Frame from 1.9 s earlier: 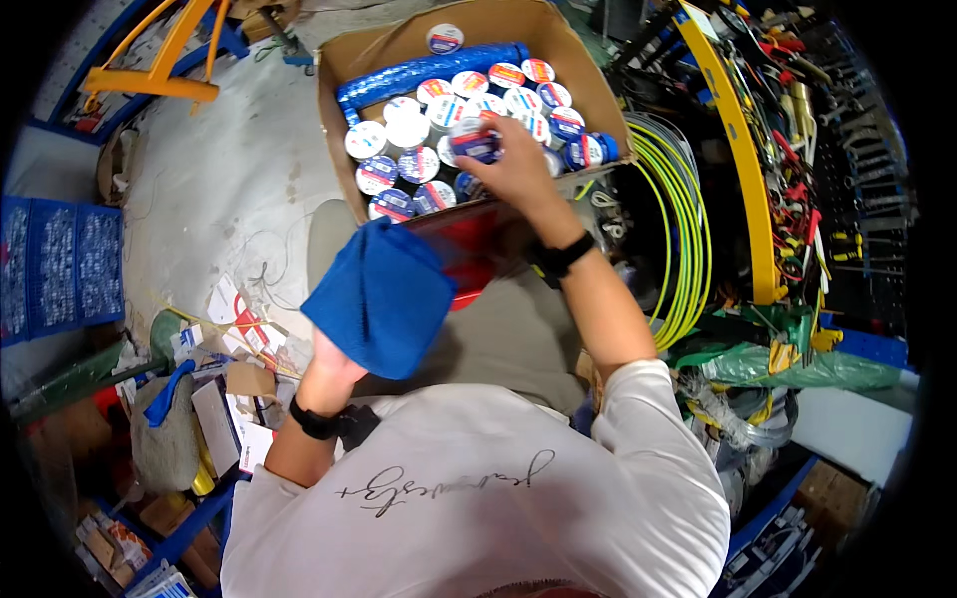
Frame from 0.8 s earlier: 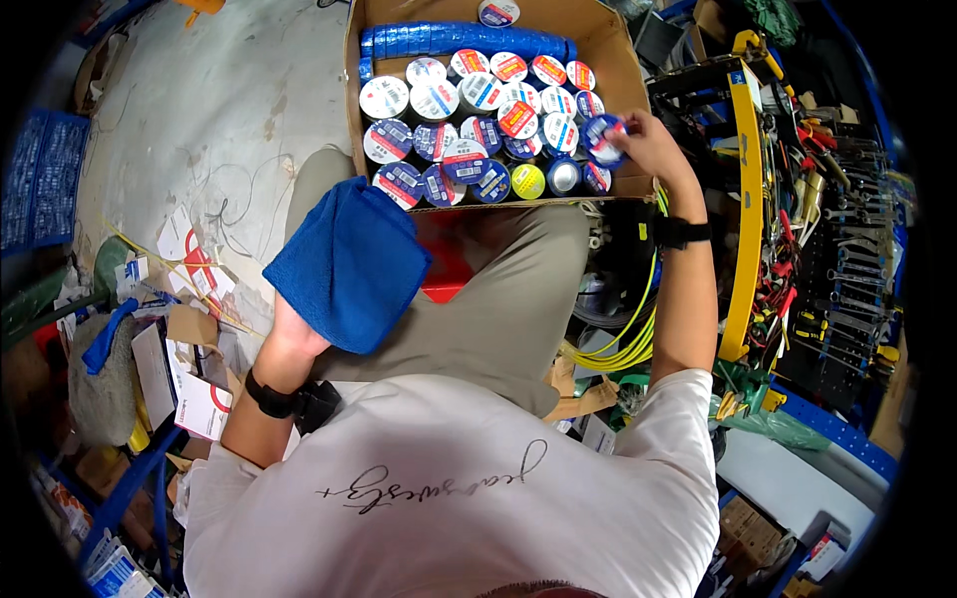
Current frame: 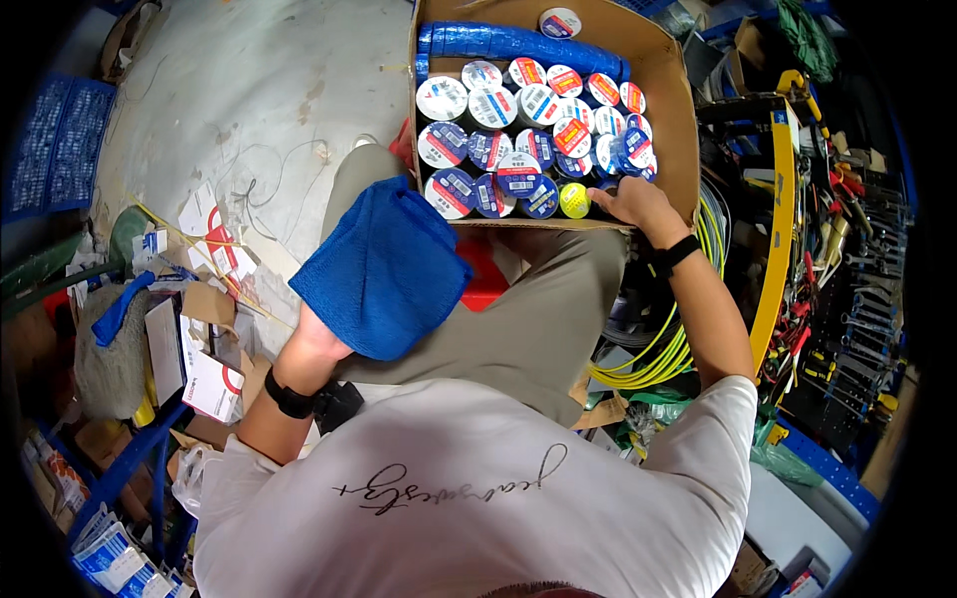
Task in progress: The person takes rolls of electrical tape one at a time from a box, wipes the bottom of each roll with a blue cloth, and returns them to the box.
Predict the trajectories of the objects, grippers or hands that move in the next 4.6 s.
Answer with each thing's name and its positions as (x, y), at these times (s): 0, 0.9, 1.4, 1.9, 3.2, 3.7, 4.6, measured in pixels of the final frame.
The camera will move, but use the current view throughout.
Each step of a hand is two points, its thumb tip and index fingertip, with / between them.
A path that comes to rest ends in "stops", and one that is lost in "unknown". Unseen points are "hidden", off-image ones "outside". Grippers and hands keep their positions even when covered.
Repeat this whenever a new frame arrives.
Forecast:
blue cloth: (381, 269) (411, 277) (446, 275) (470, 212) (475, 151) (473, 145) (471, 156)
blue tape roll with red label: (607, 194) (657, 265) (512, 273) (565, 239) (555, 167) stops
left hand: (332, 248)/(383, 226) (373, 246)/(423, 224) (453, 245)/(483, 222) (469, 176)/(503, 168) (465, 116)/(468, 113) (466, 111)/(467, 111) (466, 120)/(467, 123)
right hand: (589, 194)/(624, 200) (648, 296)/(675, 236) (478, 300)/(513, 238) (529, 255)/(564, 199) (531, 168)/(560, 141) (524, 165)/(555, 140) (523, 172)/(553, 142)

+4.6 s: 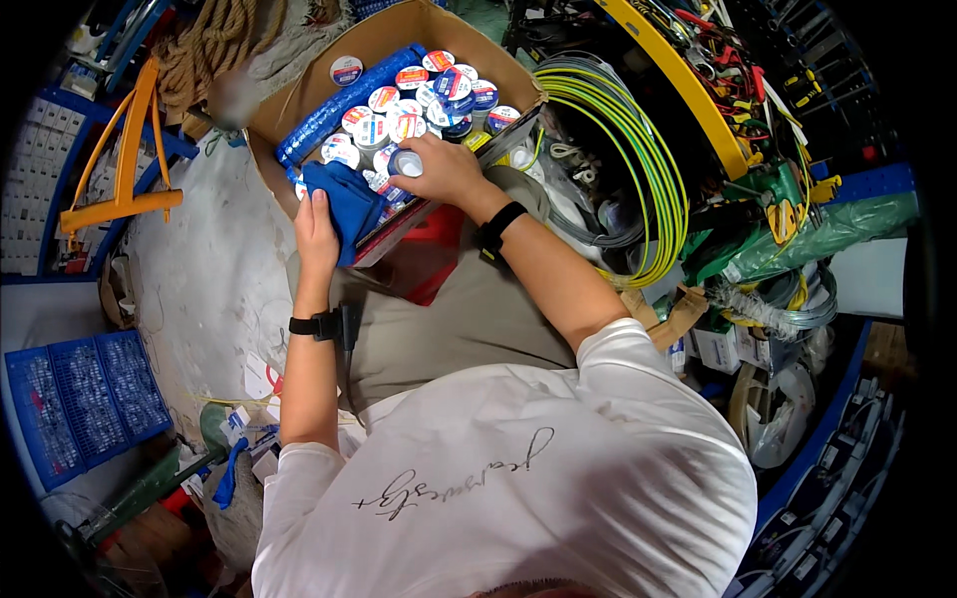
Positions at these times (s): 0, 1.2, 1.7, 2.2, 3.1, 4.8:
blue cloth: (347, 205) (344, 272) (378, 281) (386, 282) (406, 289) (403, 292)
blue tape roll with red label: (407, 164) (528, 197) (405, 274) (414, 270) (424, 251) (415, 278)
left hand: (317, 189)/(331, 188) (375, 257)/(366, 215) (357, 256)/(400, 225) (367, 253)/(408, 228) (389, 254)/(426, 233) (396, 253)/(430, 243)
right hand: (396, 184)/(404, 146) (527, 226)/(532, 157) (423, 299)/(393, 246) (431, 294)/(404, 246) (431, 283)/(407, 244) (423, 300)/(394, 251)

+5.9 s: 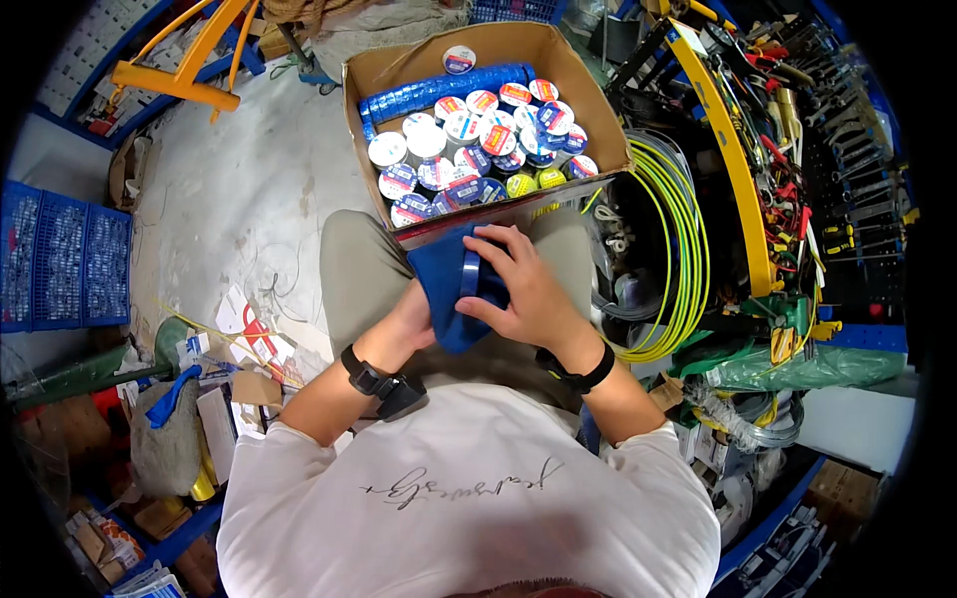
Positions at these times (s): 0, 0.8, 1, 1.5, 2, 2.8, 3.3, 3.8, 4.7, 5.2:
blue cloth: (443, 284) (444, 279) (441, 277) (442, 278) (436, 263) (318, 262) (310, 265) (319, 259) (350, 275) (447, 280)
tape roll with blue, red and white label: (555, 118) (555, 118) (555, 118) (555, 118) (555, 118) (555, 118) (555, 118) (555, 118) (620, 205) (611, 246)
blue tape roll with red label: (471, 274) (471, 268) (468, 269) (468, 267) (471, 243) (503, 80) (494, 101) (544, 88) stops
left hand: (453, 251)/(487, 251) (457, 245)/(487, 238) (453, 242)/(481, 237) (456, 244)/(485, 241) (447, 222)/(481, 217) (277, 257)/(312, 232) (271, 260)/(303, 235) (272, 251)/(309, 221) (312, 248)/(355, 221) (429, 235)/(478, 228)
right hand: (465, 305)/(472, 244) (466, 314)/(467, 257) (464, 302)/(467, 239) (466, 295)/(468, 237) (482, 278)/(485, 207) (500, 96)/(506, 63) (497, 117)/(499, 91) (549, 101)/(546, 92) (608, 227)/(628, 186) (593, 277)/(642, 219)

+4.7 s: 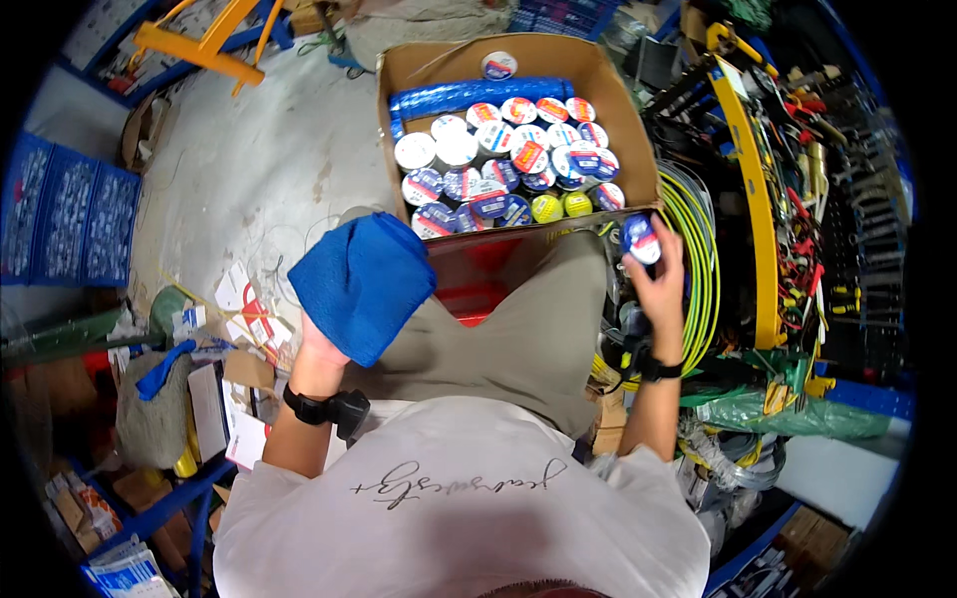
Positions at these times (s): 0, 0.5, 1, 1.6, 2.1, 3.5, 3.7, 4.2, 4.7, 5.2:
blue cloth: (362, 284) (463, 303) (431, 302) (424, 269) (406, 258) (392, 234) (381, 235) (364, 244) (356, 250) (349, 251)
tape roll with blue, red and white label: (641, 239) (635, 288) (585, 275) (617, 256) (679, 261) (557, 122) stops
tape roll with white label: (495, 136) (495, 136) (495, 136) (495, 136) (495, 136) (495, 136) (495, 136) (489, 135) (489, 138) (439, 122)
left hand: (325, 252)/(372, 228) (450, 254)/(500, 251) (408, 254)/(455, 248) (405, 225)/(452, 219) (382, 216)/(431, 208) (359, 199)/(396, 189) (346, 201)/(383, 190) (330, 215)/(369, 201) (320, 223)/(359, 207) (314, 222)/(352, 205)
right hand: (626, 259)/(651, 219) (608, 312)/(664, 260) (568, 301)/(607, 242) (603, 286)/(623, 246) (660, 281)/(688, 255) (540, 140)/(544, 119) (515, 170)/(498, 131) (502, 166)/(487, 120) (496, 166)/(488, 128) (436, 132)/(434, 117)

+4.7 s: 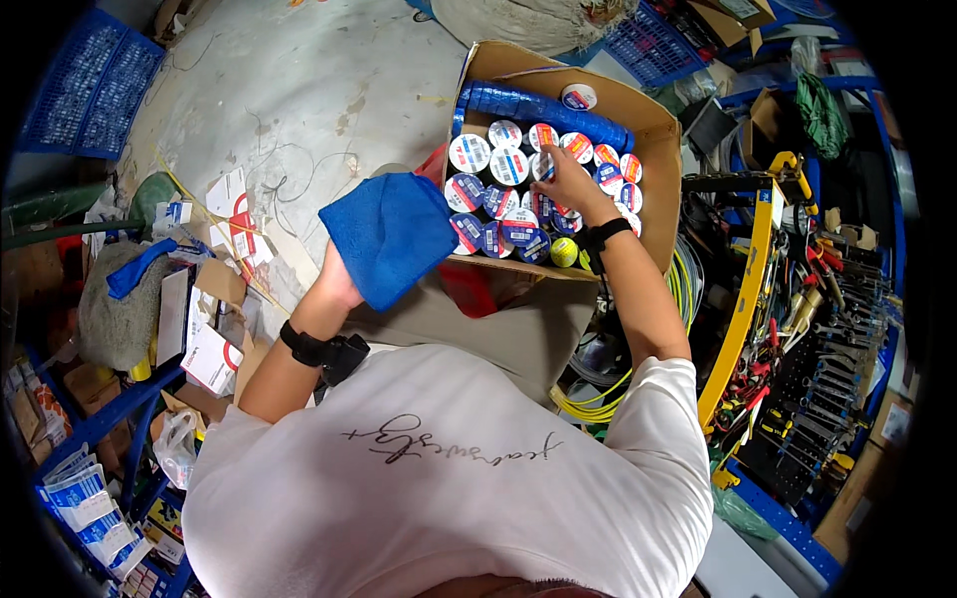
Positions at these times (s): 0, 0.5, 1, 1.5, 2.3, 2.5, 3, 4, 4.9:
blue cloth: (389, 235) (382, 236) (345, 228) (347, 231) (344, 234) (344, 233) (364, 239) (395, 253) (476, 281)
tape roll with white label: (544, 166) (509, 136) (481, 131) (497, 137) (508, 138) stops
blue tape roll with navy label: (617, 219) (617, 219) (617, 219) (617, 219) (617, 219) (617, 219) (617, 219) (641, 214) (558, 296)
left hand: (363, 198)/(405, 192) (357, 196)/(399, 189) (314, 196)/(350, 184) (316, 200)/(355, 190) (315, 201)/(354, 189) (312, 203)/(351, 191) (337, 200)/(379, 191) (381, 214)/(422, 211) (503, 236)/(533, 254)
right hand: (536, 187)/(543, 148) (498, 138)/(500, 118) (472, 131)/(474, 129) (492, 133)/(481, 120) (519, 147)/(511, 131) (551, 140)/(531, 121) (595, 254)/(602, 239) (628, 222)/(648, 206) (527, 312)/(570, 274)

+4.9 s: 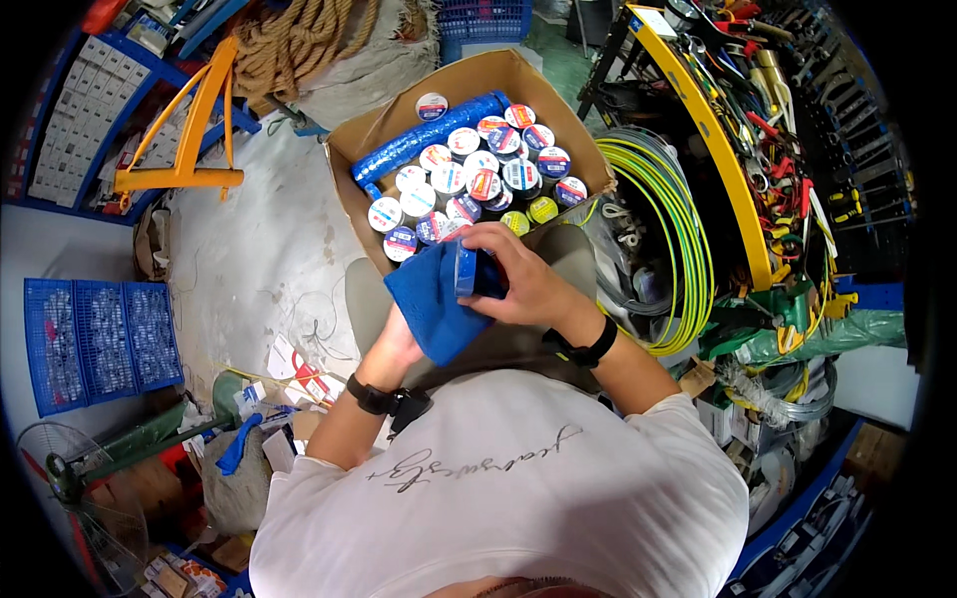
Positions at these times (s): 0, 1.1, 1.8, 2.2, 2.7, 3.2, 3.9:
blue cloth: (429, 303) (440, 287) (436, 295) (441, 295) (445, 296) (436, 294) (437, 300)
left hand: (420, 257)/(462, 251) (435, 251)/(467, 242) stops
right hand: (472, 299)/(467, 245) (470, 296)/(466, 241) (464, 310)/(450, 250) (469, 289)/(457, 236) (468, 300)/(456, 253) (459, 306)/(449, 254) (462, 303)/(446, 257)

